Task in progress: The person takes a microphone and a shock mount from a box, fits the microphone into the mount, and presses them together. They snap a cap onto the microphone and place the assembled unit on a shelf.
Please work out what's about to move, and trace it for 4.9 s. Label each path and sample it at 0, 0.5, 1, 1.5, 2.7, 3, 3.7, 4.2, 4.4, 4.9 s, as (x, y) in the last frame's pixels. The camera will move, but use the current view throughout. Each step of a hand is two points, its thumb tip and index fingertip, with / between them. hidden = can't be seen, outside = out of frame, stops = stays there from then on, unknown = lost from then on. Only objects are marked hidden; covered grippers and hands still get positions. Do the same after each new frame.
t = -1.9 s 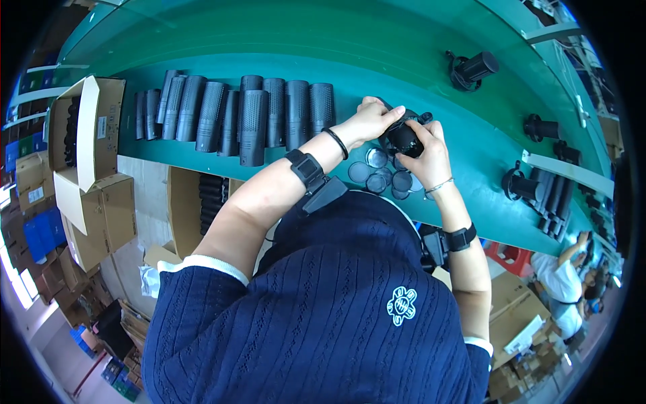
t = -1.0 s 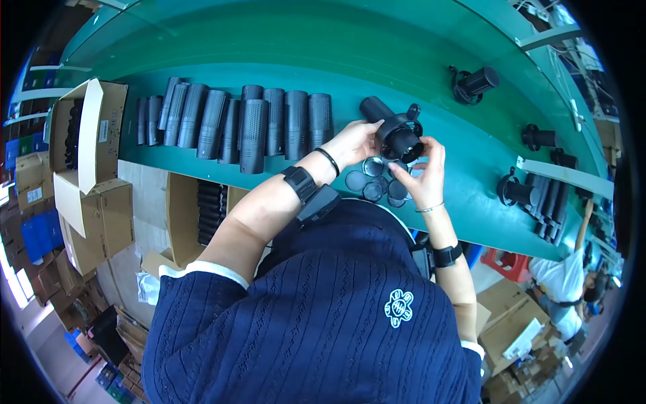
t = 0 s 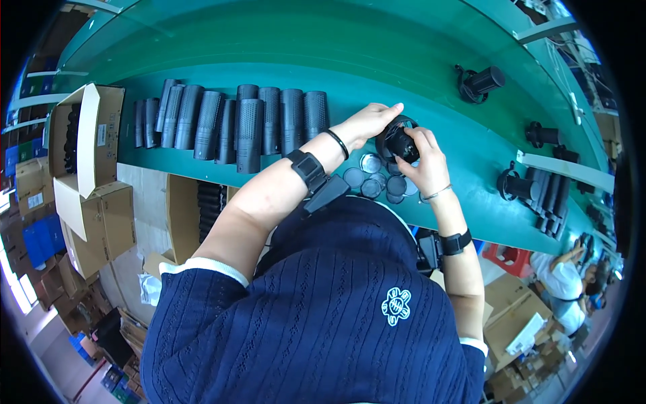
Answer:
black microphone with shock mount: (398, 139) (399, 138) (402, 131) (389, 130) (430, 57) stops
black microphone with shock mount: (517, 186) (517, 186) (517, 186) (517, 186) (494, 160) (442, 143) (406, 131) (396, 139) (391, 138) (387, 138)
left hand: (403, 102)/(404, 119) (408, 106)/(393, 119) (394, 105)/(400, 117) (382, 121)/(381, 129) (419, 105)/(420, 92) (423, 139)/(424, 124) (399, 132)/(403, 109) (380, 115)/(380, 133) (387, 124)/(381, 143) (385, 123)/(374, 140)
right hand: (403, 159)/(409, 131) (406, 161)/(389, 143) (398, 152)/(419, 134) (401, 164)/(404, 137) (502, 165)/(511, 142) (445, 145)/(445, 102) (430, 170)/(436, 148) (399, 153)/(413, 135) (392, 156)/(405, 135) (386, 158)/(400, 136)

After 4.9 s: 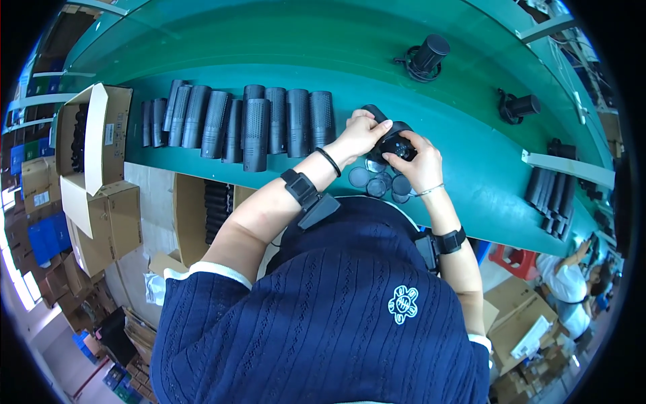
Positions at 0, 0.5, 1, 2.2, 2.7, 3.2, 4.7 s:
black microphone with shock mount: (390, 136) (391, 132) (389, 129) (391, 129) (393, 127) (395, 127) (390, 115)
left hand: (388, 122)/(378, 139) (383, 114)/(388, 133) (383, 113)/(385, 133) (405, 104)/(388, 112) (404, 103)/(390, 114) (405, 100)/(394, 113) (369, 94)/(395, 107)
right hand: (389, 156)/(403, 135) (390, 155)/(403, 133) (389, 153)/(402, 129) (400, 151)/(385, 136) (398, 147)/(385, 131) (399, 141)/(412, 117) (412, 156)/(395, 138)

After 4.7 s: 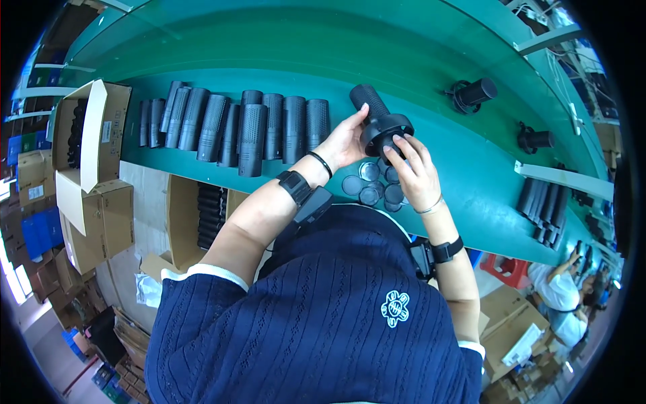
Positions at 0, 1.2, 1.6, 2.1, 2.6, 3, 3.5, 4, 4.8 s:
black microphone with shock mount: (383, 125) (388, 104) (404, 141) (389, 150) (390, 147) (387, 114) (397, 63) (424, 72) (424, 72)
left hand: (364, 105)/(388, 117) (390, 99)/(388, 82) (388, 114)/(383, 123) (390, 135)/(383, 150) (388, 127)/(381, 142) (390, 120)/(380, 92) (402, 79)/(397, 48) (384, 94)/(379, 75) (395, 333)/(395, 333)
right hand: (404, 165)/(387, 147) (410, 169)/(426, 148) (403, 165)/(421, 142) (392, 175)/(403, 148) (392, 172)/(409, 146) (408, 178)/(432, 153) (406, 259)/(411, 253) (382, 289)/(388, 287) (391, 305)/(394, 301)

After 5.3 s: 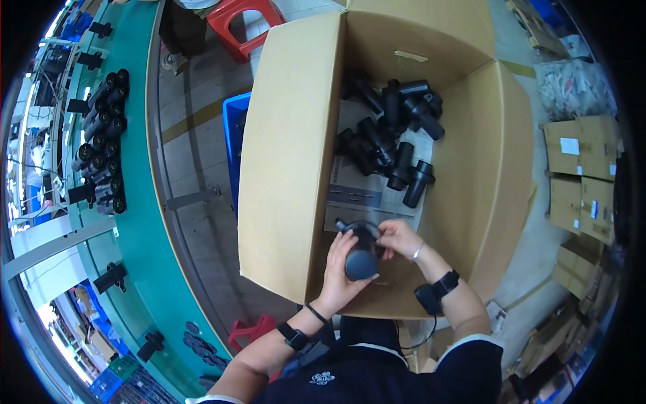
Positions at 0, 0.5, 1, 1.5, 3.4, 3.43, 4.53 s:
black microphone with shock mount: (360, 251) (334, 284) (272, 326) (184, 372) (187, 381) stops
black microphone with shock mount: hidden hidden (373, 158) (203, 267) (128, 257) stops
black microphone with shock mount: hidden hidden (394, 205) (270, 323) (150, 290) stops
left hand: (373, 269)/(355, 238) (348, 299)/(334, 262) (284, 342)/(276, 306) (184, 375)/(177, 363) (184, 390)/(183, 382) (184, 389)/(183, 381) (181, 386)/(185, 370)
right hand: (378, 240)/(377, 238) (394, 162)/(387, 144) (392, 186)/(391, 170) (267, 294)/(249, 283) (147, 278)/(145, 269) (147, 279)/(145, 270) (193, 380)/(177, 371)

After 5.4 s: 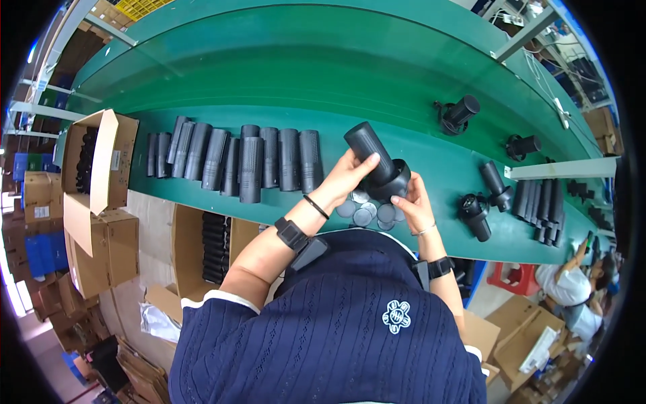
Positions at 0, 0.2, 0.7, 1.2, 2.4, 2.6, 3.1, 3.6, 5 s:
black microphone with shock mount: (378, 164) (383, 164) (393, 172) (384, 166) (378, 163) (379, 164) (381, 169) (380, 158) (385, 157)
left hand: (379, 158)/(378, 147) (385, 166)/(381, 150) (394, 179)/(388, 153) (393, 168)/(379, 147) (375, 125)/(378, 148) (379, 121)/(378, 147) (385, 125)/(382, 151) (373, 144)/(376, 157) (372, 150)/(389, 153)
right hand: (392, 201)/(402, 174) (403, 200)/(408, 170) (412, 202)/(394, 176) (410, 193)/(395, 177) (387, 181)/(375, 169) (387, 183)/(373, 171) (386, 186)/(374, 170) (386, 168)/(390, 149) (386, 181)/(405, 160)

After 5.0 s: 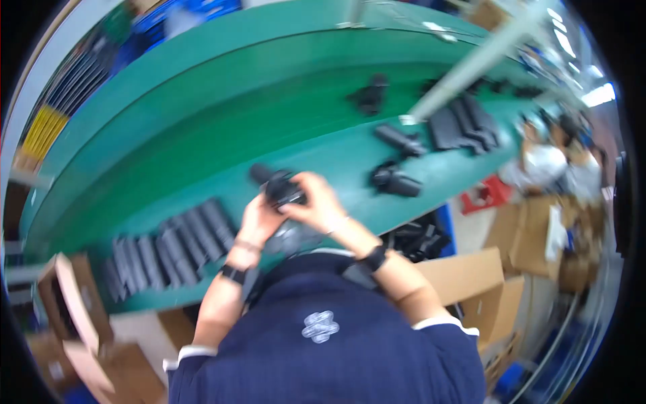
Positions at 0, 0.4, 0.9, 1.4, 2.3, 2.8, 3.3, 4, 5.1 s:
black microphone with shock mount: (279, 187) (278, 196) (281, 204) (283, 202) (286, 187) (284, 184) (264, 130) (260, 111) (294, 98)
left hand: (266, 186)/(283, 179) (269, 188)/(287, 185) (275, 193)/(288, 200) (269, 200)/(279, 211) (266, 185)/(274, 190) (267, 184)/(275, 187) (265, 123)/(266, 126) (251, 101)/(249, 112) (340, 175)/(339, 175)
right hand: (287, 209)/(296, 180) (290, 215)/(291, 184) (294, 217)/(290, 193) (291, 202)/(298, 191) (310, 173)/(299, 186) (314, 178)/(297, 193) (336, 207)/(328, 206) (354, 265)/(351, 262) (467, 133)/(480, 120)

